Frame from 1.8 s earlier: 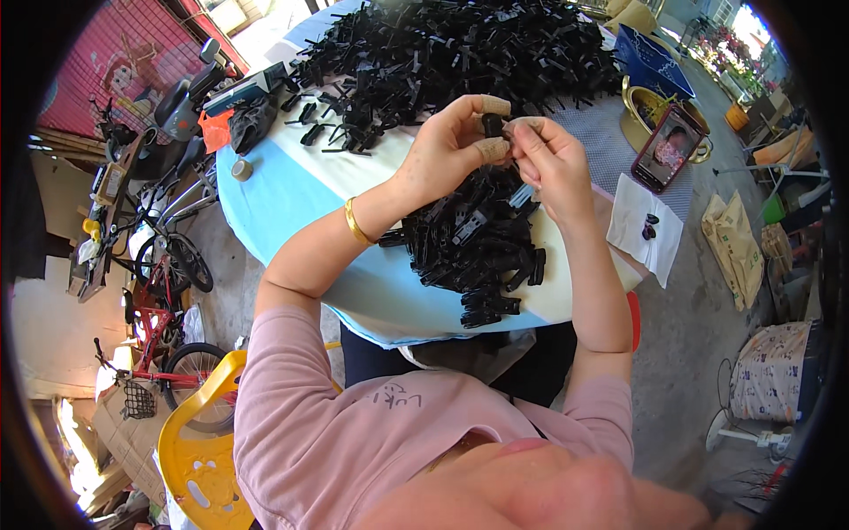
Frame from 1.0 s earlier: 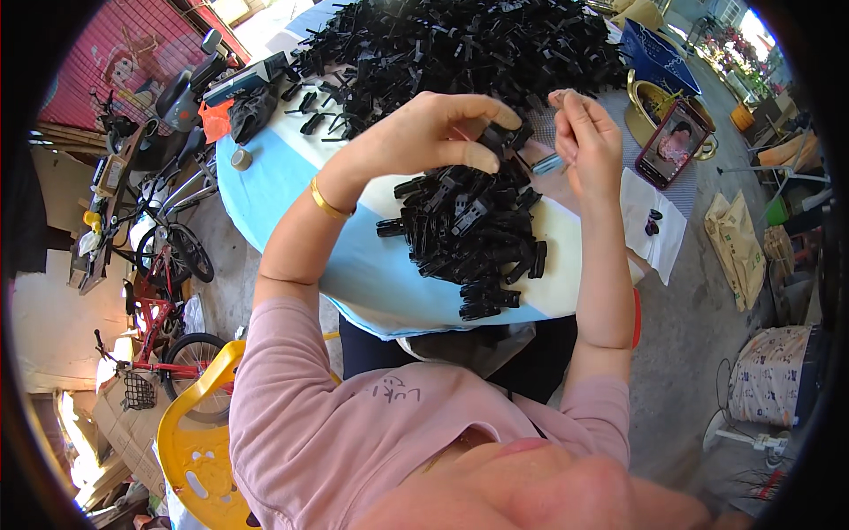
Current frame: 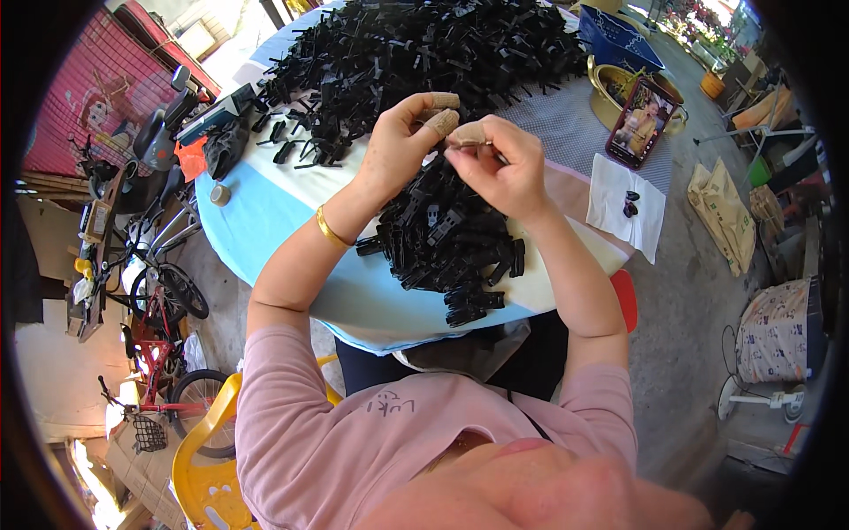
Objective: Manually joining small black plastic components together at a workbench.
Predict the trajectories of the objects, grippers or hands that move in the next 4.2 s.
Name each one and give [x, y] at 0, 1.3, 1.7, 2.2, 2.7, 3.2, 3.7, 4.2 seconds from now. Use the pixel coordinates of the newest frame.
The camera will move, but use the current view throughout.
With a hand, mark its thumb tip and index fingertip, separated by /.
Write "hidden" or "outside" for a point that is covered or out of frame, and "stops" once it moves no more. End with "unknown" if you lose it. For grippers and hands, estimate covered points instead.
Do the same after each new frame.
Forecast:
small metal tool with light blue handle: [464, 146] [487, 187] [496, 123] [503, 160] [491, 185] [486, 191] [536, 149] [492, 126]
black plastic clip piece: [435, 126] [451, 127] [442, 106] [466, 129] [455, 120] [450, 125] [454, 131] [484, 194]
left hand: [450, 119]/[456, 102] [457, 133]/[451, 114] [432, 96]/[445, 79] [456, 128]/[470, 99] [460, 136]/[464, 98] [456, 140]/[457, 111] [454, 137]/[472, 114] [462, 193]/[488, 176]
right hand: [456, 147]/[462, 141] [470, 130]/[462, 131] [476, 126]/[478, 116] [476, 135]/[485, 119] [476, 125]/[466, 123] [470, 130]/[459, 132] [533, 89]/[524, 88] [480, 130]/[505, 122]

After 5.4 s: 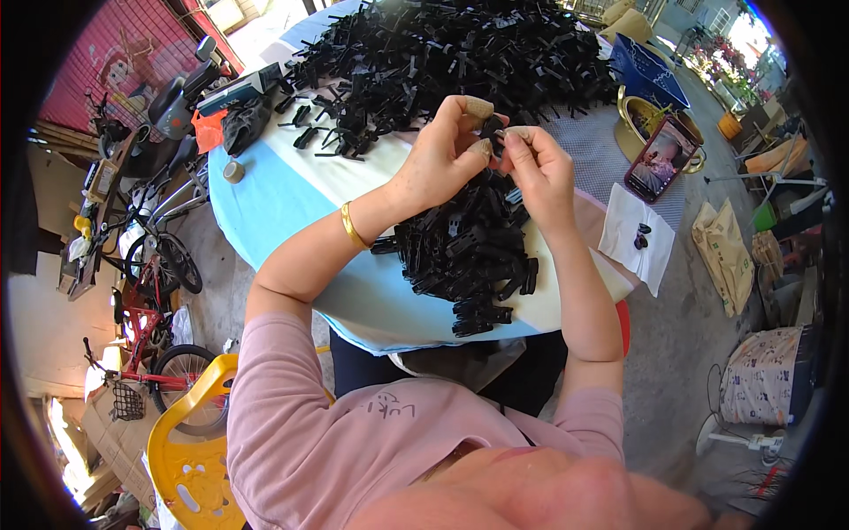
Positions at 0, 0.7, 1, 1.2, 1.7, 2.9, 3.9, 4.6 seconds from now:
small metal tool with light blue handle: [515, 193] [508, 203] [532, 147] [542, 155] [518, 205] hidden [518, 188] [510, 195]
black plastic clip piece: [492, 131] [491, 141] [468, 109] [496, 139] [488, 133] [512, 194] hidden hidden
black plastic clip piece: hidden hidden hidden hidden hidden [504, 139] [482, 125] [487, 128]
left hand: [484, 143]/[488, 111] [492, 150]/[494, 123] [466, 98]/[480, 79] [482, 120]/[506, 107] [497, 158]/[506, 121] [492, 199]/[509, 177] [493, 163]/[503, 103] [479, 142]/[489, 99]
right hand: [509, 136]/[501, 142] [503, 146]/[493, 153] [511, 148]/[516, 138] [514, 153]/[523, 142] [510, 142]/[501, 141] [497, 134]/[500, 126] [506, 147]/[507, 132] [505, 137]/[502, 133]

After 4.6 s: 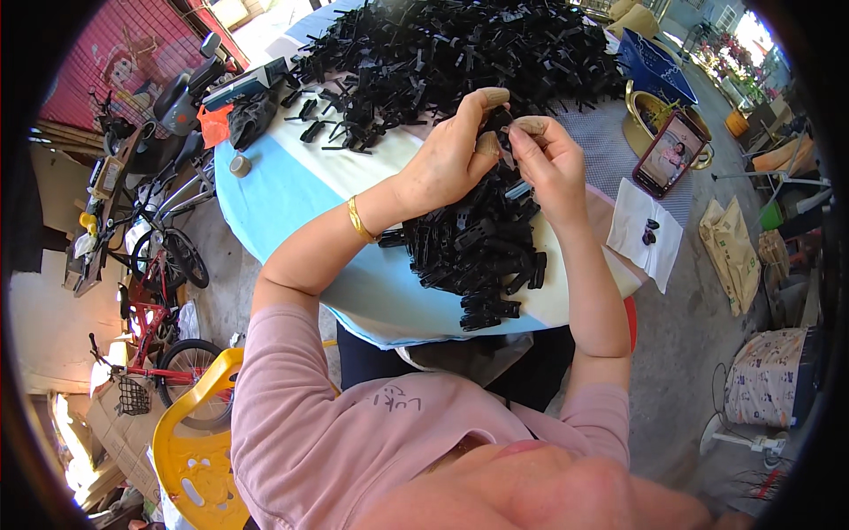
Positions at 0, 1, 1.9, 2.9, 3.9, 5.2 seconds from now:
small metal tool with light blue handle: [520, 189] [522, 190] [542, 147] [526, 194] hidden hidden
left hand: [489, 136]/[499, 93] [497, 125]/[499, 86] [496, 127]/[514, 107] [499, 144]/[512, 112] [504, 201]/[562, 176] [496, 133]/[492, 106]
right hand: [515, 131]/[512, 127] [518, 132]/[514, 133] [512, 150]/[525, 138] [519, 138]/[507, 135] [514, 139]/[515, 127] [513, 131]/[518, 125]

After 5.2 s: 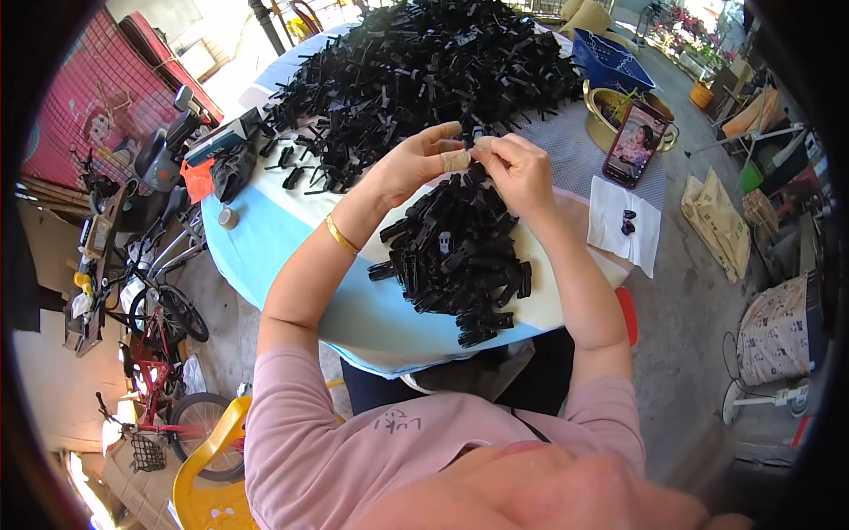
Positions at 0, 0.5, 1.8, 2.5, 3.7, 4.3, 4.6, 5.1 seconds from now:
small metal tool with light blue handle: hidden hidden hidden [512, 170] [503, 210] [497, 217] [513, 205] [501, 178]
black plastic clip piece: [470, 140] [466, 142] [465, 156] [457, 146] [469, 149] [464, 156] [468, 146] [484, 197]
left hand: [463, 156]/[457, 130] [462, 158]/[472, 126] [465, 157]/[463, 139] [436, 127]/[461, 116] [472, 168]/[481, 127] [468, 168]/[471, 147] [472, 160]/[481, 134] [468, 192]/[484, 180]
right hand: [479, 151]/[482, 144] [465, 170]/[471, 164] [481, 157]/[471, 167] [485, 174]/[491, 161] [485, 158]/[474, 157] [481, 159]/[470, 162] [493, 149]/[483, 151] [481, 176]/[487, 164]

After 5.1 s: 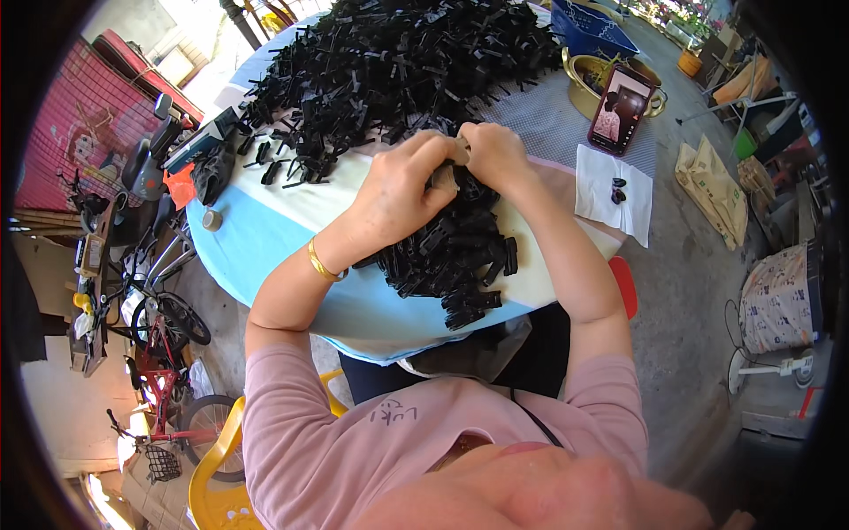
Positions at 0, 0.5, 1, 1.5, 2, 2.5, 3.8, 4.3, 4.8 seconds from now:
small metal tool with light blue handle: [478, 153] [468, 133] [473, 150] [478, 173] [473, 178] [471, 183] [475, 133] [482, 169] [477, 183]
black plastic clip piece: hidden [455, 136] [430, 133] [421, 120] [421, 121] [430, 124] [439, 154] [443, 129] [432, 127]
left hand: [440, 171]/[455, 158] [447, 151]/[448, 118] [420, 124]/[449, 119] [430, 134]/[427, 106] [436, 138]/[423, 106] [441, 144]/[434, 113] [408, 159]/[446, 142] [442, 143]/[436, 136] [440, 142]/[436, 113]
right hand: [459, 153]/[465, 140] [468, 140]/[469, 131] [451, 142]/[450, 134] [461, 126]/[451, 121] [454, 126]/[439, 125] [452, 132]/[438, 131] [460, 151]/[452, 135] [457, 128]/[451, 121] [456, 133]/[449, 140]

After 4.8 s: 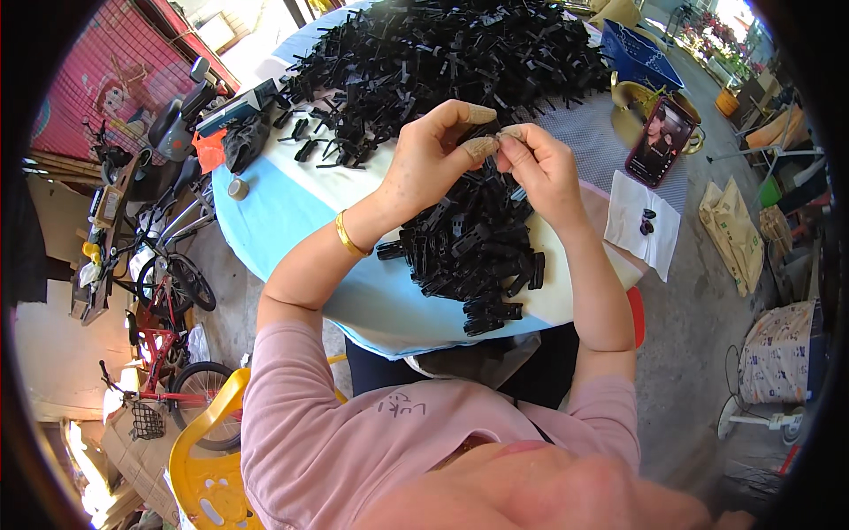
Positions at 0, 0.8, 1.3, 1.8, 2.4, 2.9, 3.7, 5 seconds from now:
small metal tool with light blue handle: [519, 193] [517, 189] [246, 267] [183, 364] [508, 111] [502, 127] [456, 164] hidden
black plastic clip piece: [483, 131] [470, 128] [419, 143] [409, 137] [445, 169] [463, 167] hidden hidden
black plastic clip piece: hidden hidden hidden hidden hidden [490, 133] [436, 171] [432, 153]
left hand: [489, 147]/[488, 117] [475, 143]/[470, 107] [434, 152]/[421, 124] [429, 145]/[414, 116] [457, 177]/[462, 155] [458, 170]/[463, 159] [412, 186]/[439, 122] [452, 170]/[437, 140]
right hand: [505, 141]/[497, 147] [502, 129]/[497, 133] [282, 331]/[247, 260] [181, 453]/[161, 342] [478, 127]/[479, 100] [503, 131]/[510, 124] [460, 163]/[453, 151] [455, 157]/[443, 156]

